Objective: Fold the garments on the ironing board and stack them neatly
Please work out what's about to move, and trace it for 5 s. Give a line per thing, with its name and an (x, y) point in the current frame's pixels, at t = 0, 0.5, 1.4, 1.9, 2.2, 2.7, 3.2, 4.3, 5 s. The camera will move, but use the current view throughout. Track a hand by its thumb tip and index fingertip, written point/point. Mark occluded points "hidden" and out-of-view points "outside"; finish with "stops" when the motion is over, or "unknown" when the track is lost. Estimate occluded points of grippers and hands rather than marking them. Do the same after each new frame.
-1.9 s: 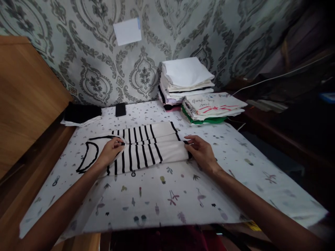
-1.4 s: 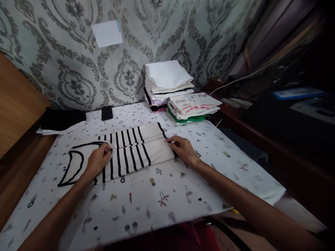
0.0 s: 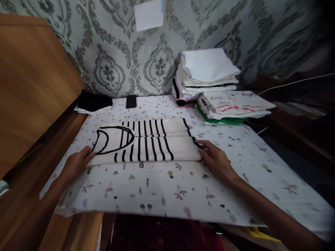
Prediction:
left hand: (95, 152)/(89, 157) (129, 133)/(128, 134) (135, 131)/(133, 128) (150, 144)/(145, 132) (155, 154)/(151, 140) (130, 133)/(135, 134) (142, 137)/(142, 127) (93, 149)/(92, 141) (96, 133)/(100, 130)
right hand: (196, 148)/(194, 141) (193, 138)/(190, 136) (197, 137)/(194, 130) (200, 149)/(195, 141) (179, 141)/(175, 135) (169, 136)/(167, 129) (169, 135)/(169, 129) stops

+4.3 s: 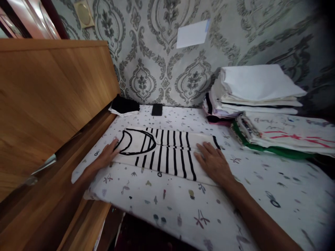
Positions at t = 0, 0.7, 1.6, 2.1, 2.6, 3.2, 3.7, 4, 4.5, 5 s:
white top with black stripes: (165, 153) (165, 151) (163, 151) (163, 150) (163, 152) (164, 150) (182, 154) (183, 153) stops
left hand: (119, 146)/(119, 138) (124, 132)/(127, 130) (137, 128)/(136, 124) (125, 122)/(126, 122) unknown
right hand: (198, 153)/(197, 145) (198, 153)/(197, 145) (198, 153)/(198, 145) (188, 151)/(187, 145) (111, 158)/(111, 157) (116, 154)/(114, 151) (163, 160)/(165, 155) (176, 170)/(183, 167) (178, 164)/(179, 166) (178, 168)/(181, 166)

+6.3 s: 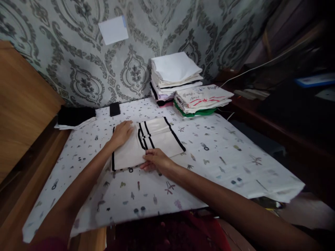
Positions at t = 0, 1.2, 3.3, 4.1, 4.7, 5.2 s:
white top with black stripes: (146, 143) (146, 142) (163, 135) (159, 139) stops
left hand: (132, 127)/(133, 123) (118, 133)/(118, 127) (169, 134)/(166, 126) (144, 118)/(146, 115) (144, 116)/(143, 119) (151, 162)/(154, 159)
right hand: (140, 156)/(143, 156) (125, 140)/(127, 131) (174, 114)/(170, 111) (157, 121)/(156, 116) (154, 123)/(155, 117) (155, 124)/(155, 117)

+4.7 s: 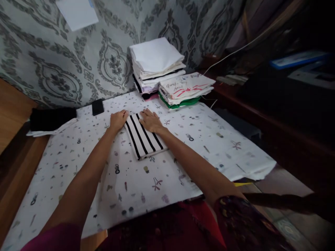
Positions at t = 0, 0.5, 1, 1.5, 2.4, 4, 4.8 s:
white top with black stripes: (145, 134) (145, 136) (149, 139) (139, 141) (141, 144) (158, 40) (153, 54)
left hand: (128, 113)/(128, 117) (137, 161)/(140, 158) (137, 150)/(132, 146) (120, 145)/(117, 145) (126, 147)/(118, 138) (138, 59)/(139, 52) unknown

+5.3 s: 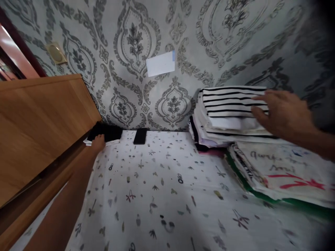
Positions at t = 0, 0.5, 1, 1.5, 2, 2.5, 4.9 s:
black garment: (106, 132) (108, 127) (145, 179) (148, 218) (153, 219) (185, 237) (150, 185)
left hand: (107, 141)/(109, 138) (99, 125)/(101, 124) (119, 184)/(118, 180) outside outside (122, 235)/(131, 218) unknown

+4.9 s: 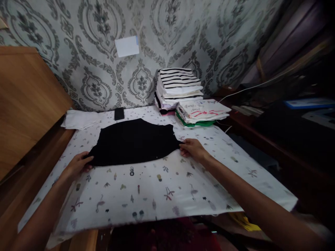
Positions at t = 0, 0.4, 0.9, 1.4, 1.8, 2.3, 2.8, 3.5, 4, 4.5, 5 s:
black garment: (136, 142) (134, 142) (133, 143) (132, 151) (134, 152) (134, 155) (130, 158) (131, 158) (131, 158) (131, 159) (129, 156)
right hand: (175, 145)/(182, 142) (166, 146)/(163, 139) (150, 160)/(148, 158) (150, 160)/(148, 156) (172, 149)/(171, 141) (131, 135)/(130, 131) (137, 118)/(138, 117) (130, 127)/(128, 125) (131, 125)/(128, 123) (139, 121)/(137, 119) (143, 127)/(140, 127)

